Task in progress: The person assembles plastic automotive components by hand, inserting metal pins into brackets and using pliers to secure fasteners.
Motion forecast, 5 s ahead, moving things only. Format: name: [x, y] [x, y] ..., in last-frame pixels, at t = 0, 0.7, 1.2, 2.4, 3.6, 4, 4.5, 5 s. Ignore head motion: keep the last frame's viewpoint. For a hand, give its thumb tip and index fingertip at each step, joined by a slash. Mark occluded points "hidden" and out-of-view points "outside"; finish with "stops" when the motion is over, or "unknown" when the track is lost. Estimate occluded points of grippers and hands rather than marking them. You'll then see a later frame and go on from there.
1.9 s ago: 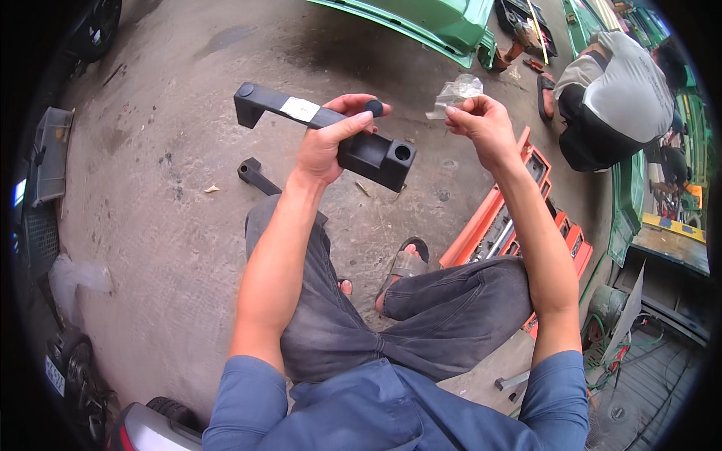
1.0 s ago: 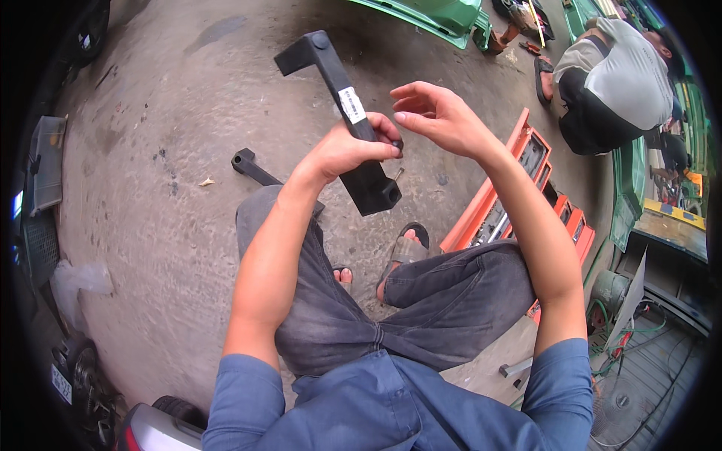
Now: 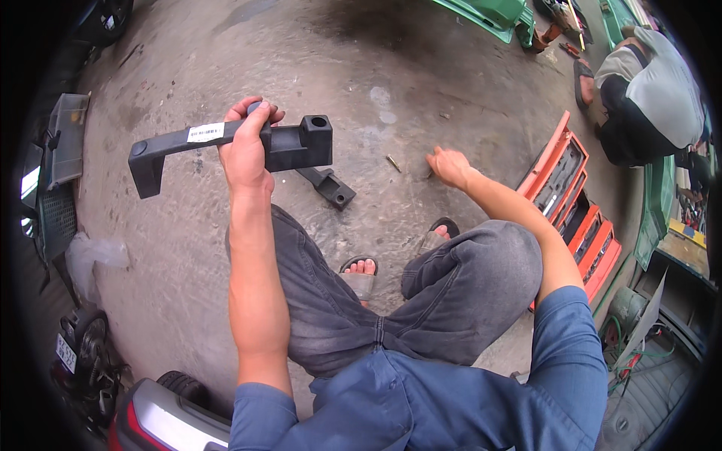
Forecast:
black plastic bracket with barcode label: [226, 135] [225, 148] [211, 187] [300, 106] [397, 116] [382, 101] [408, 105] [418, 103]
round black plastic cap: [255, 108] hidden hidden [325, 87] hidden [446, 105] [463, 128] [454, 124]
brass-colored metal bolt: [431, 171] [407, 150] hidden [607, 115] [469, 118] [503, 82] [529, 118] [531, 118]
brass-colored metal bolt: [394, 163] [394, 163] hidden [545, 160] hidden hidden hidden hidden
left hand: [269, 104]/[261, 97] [237, 114]/[235, 117] [200, 156]/[204, 150] [306, 79]/[344, 71] [422, 134]/[458, 95] [437, 117]/[443, 90] [465, 143]/[465, 120] [476, 146]/[478, 124]
right hand: [438, 166]/[436, 164] [407, 154]/[403, 146] [374, 161]/[381, 154] [546, 155]/[545, 120] [441, 139]/[430, 127] [459, 108]/[461, 105] [474, 135]/[470, 138] [470, 126]/[474, 133]

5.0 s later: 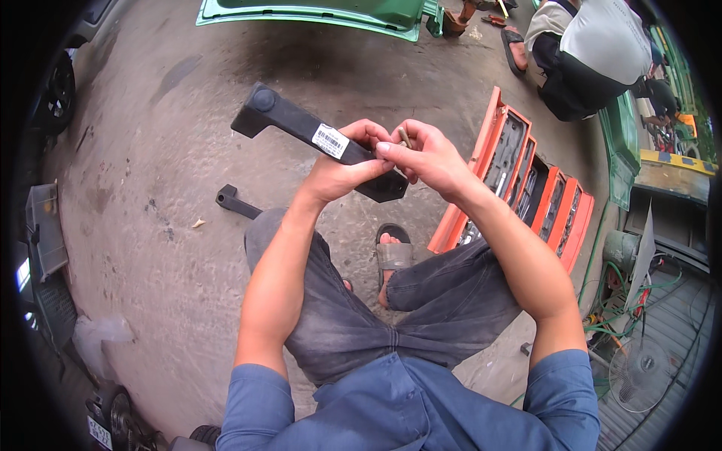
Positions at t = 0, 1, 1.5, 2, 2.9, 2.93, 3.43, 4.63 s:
black plastic bracket with barcode label: [327, 140] [292, 150] [275, 147] [266, 147] [274, 144] stops
round black plastic cap: [364, 149] [336, 150] [321, 143] [311, 134] [325, 132] [325, 132] [336, 135] [374, 158]
brass-colored metal bolt: [405, 139] [393, 147] [386, 153] [382, 159] [400, 140] [400, 140] [390, 144] [405, 142]
brass-colored metal bolt: hidden [394, 134] [354, 163] [356, 164] [361, 166] [361, 166] hidden hidden
left hand: [393, 162]/[389, 140] [338, 163]/[337, 141] [322, 160]/[321, 137] [316, 149]/[312, 126] [327, 148]/[326, 125] [326, 147]/[325, 124] [335, 147]/[335, 129] [336, 149]/[333, 116]
right hand: [380, 146]/[390, 148] [377, 134]/[377, 130] [366, 165]/[373, 157] [370, 170]/[372, 156] [393, 105]/[377, 108] [395, 103]/[377, 107] [389, 106]/[367, 113] [377, 158]/[378, 148]

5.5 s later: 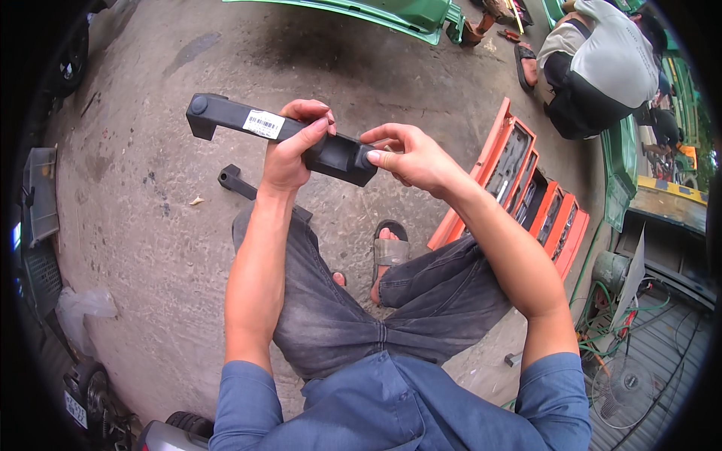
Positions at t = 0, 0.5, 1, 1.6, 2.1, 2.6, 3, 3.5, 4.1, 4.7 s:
black plastic bracket with barcode label: [284, 131] [300, 122] [300, 128] [311, 110] [320, 111] [264, 169] [260, 161] [269, 178] [289, 137] [288, 120]
round black plastic cap: [367, 157] [368, 139] [367, 153] [379, 164] [379, 196] hidden hidden hidden [395, 159] [372, 142]
brass-colored metal bolt: [407, 149] [400, 156] hidden hidden [393, 177] [397, 170] [391, 171] [402, 147] [410, 143] [417, 126]
left hand: [325, 126]/[324, 112] [324, 96]/[326, 91] [333, 108]/[332, 105] [354, 106]/[355, 100] [373, 143]/[373, 127] [357, 162]/[363, 133] [354, 155]/[352, 141] [350, 152]/[346, 99] [327, 113]/[345, 96] [289, 91]/[319, 104]
right hand: [368, 156]/[368, 139] [371, 134]/[373, 141] [366, 155]/[368, 152] [375, 165]/[374, 153] [373, 201]/[370, 156] [372, 210]/[366, 146] [364, 214]/[362, 146] [373, 191]/[372, 130] [382, 177]/[383, 118] [406, 133]/[399, 115]

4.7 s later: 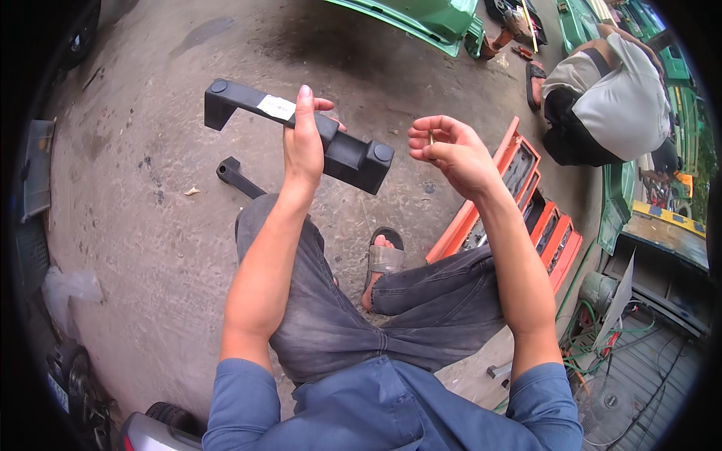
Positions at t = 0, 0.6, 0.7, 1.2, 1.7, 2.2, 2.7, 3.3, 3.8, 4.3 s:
black plastic bracket with barcode label: [299, 120] [316, 113] [316, 109] [345, 84] [370, 84] [415, 92] [387, 88] [432, 106] [367, 105] [360, 106]
round black plastic cap: [384, 151] [389, 152] [391, 148] [398, 134] [401, 154] [409, 158] [417, 162] hidden hidden hidden
left hand: [305, 89]/[332, 106] [343, 91]/[343, 117] [351, 96]/[345, 114] [372, 119]/[361, 92] [371, 136]/[372, 98] [406, 142]/[412, 117] [386, 134]/[387, 106] [411, 165]/[419, 135] [397, 120]/[356, 80] [389, 115]/[349, 73]
right hand: [419, 145]/[413, 126] [379, 180]/[385, 145] [381, 175]/[386, 142] [382, 159]/[392, 128] [471, 94]/[472, 77] [473, 91]/[461, 75] [454, 90]/[444, 85] [407, 92]/[419, 88] [368, 147]/[378, 130] [395, 114]/[399, 93]

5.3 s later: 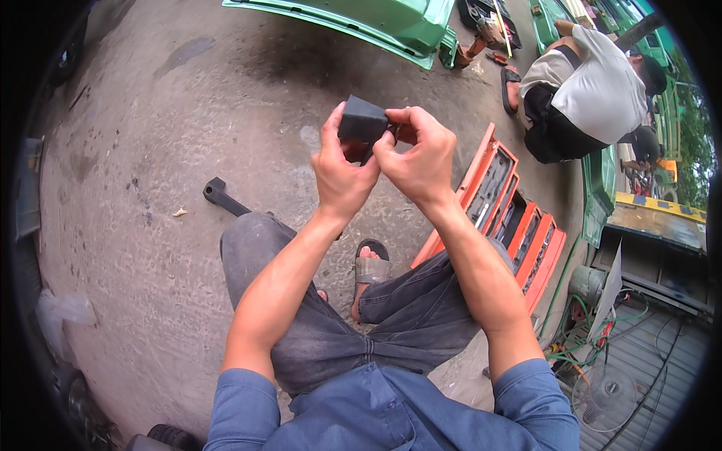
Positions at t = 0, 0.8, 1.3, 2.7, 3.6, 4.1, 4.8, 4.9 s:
black plastic bracket with barcode label: [361, 130] [348, 136] [330, 172] [350, 212] [352, 209] [362, 213] stops
brass-colored metal bolt: hidden hidden [489, 165] hidden [393, 258] stops
blue-handled screwdriver: hidden hidden hidden [484, 285] [484, 285] [484, 285] [476, 275] [475, 272]
left hand: [388, 140]/[345, 103] [381, 136]/[336, 93] [319, 106]/[323, 110] [381, 157]/[377, 140] [386, 157]/[380, 141] [395, 163]/[391, 146] stops
right hand: [388, 134]/[394, 115] [402, 123]/[396, 111] [489, 178]/[480, 156] [373, 251]/[358, 241] [489, 219]/[489, 214] [451, 269]/[453, 264] [461, 277]/[471, 274] [460, 276]/[469, 273]

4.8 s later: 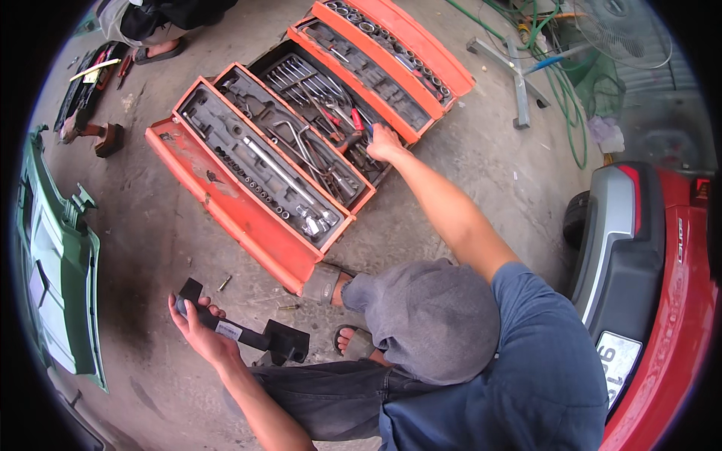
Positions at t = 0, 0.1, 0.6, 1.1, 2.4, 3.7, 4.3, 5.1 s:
black plastic bracket with barcode label: [238, 334] [237, 335] [235, 336] [236, 327] [223, 417] [215, 407] [219, 395] [241, 398]
left hand: [184, 301]/[172, 292] [183, 303]/[171, 295] [181, 306]/[169, 298] [180, 294]/[167, 284] [168, 419]/[157, 405] [155, 404]/[146, 389] [162, 384]/[154, 373] [220, 360]/[212, 350]
right hand: [370, 145]/[373, 127] [369, 146]/[372, 128] [375, 153]/[375, 138] [373, 148]/[377, 142] [373, 149]/[376, 135] [348, 149]/[342, 148] [311, 200]/[306, 196] [291, 246]/[293, 240]

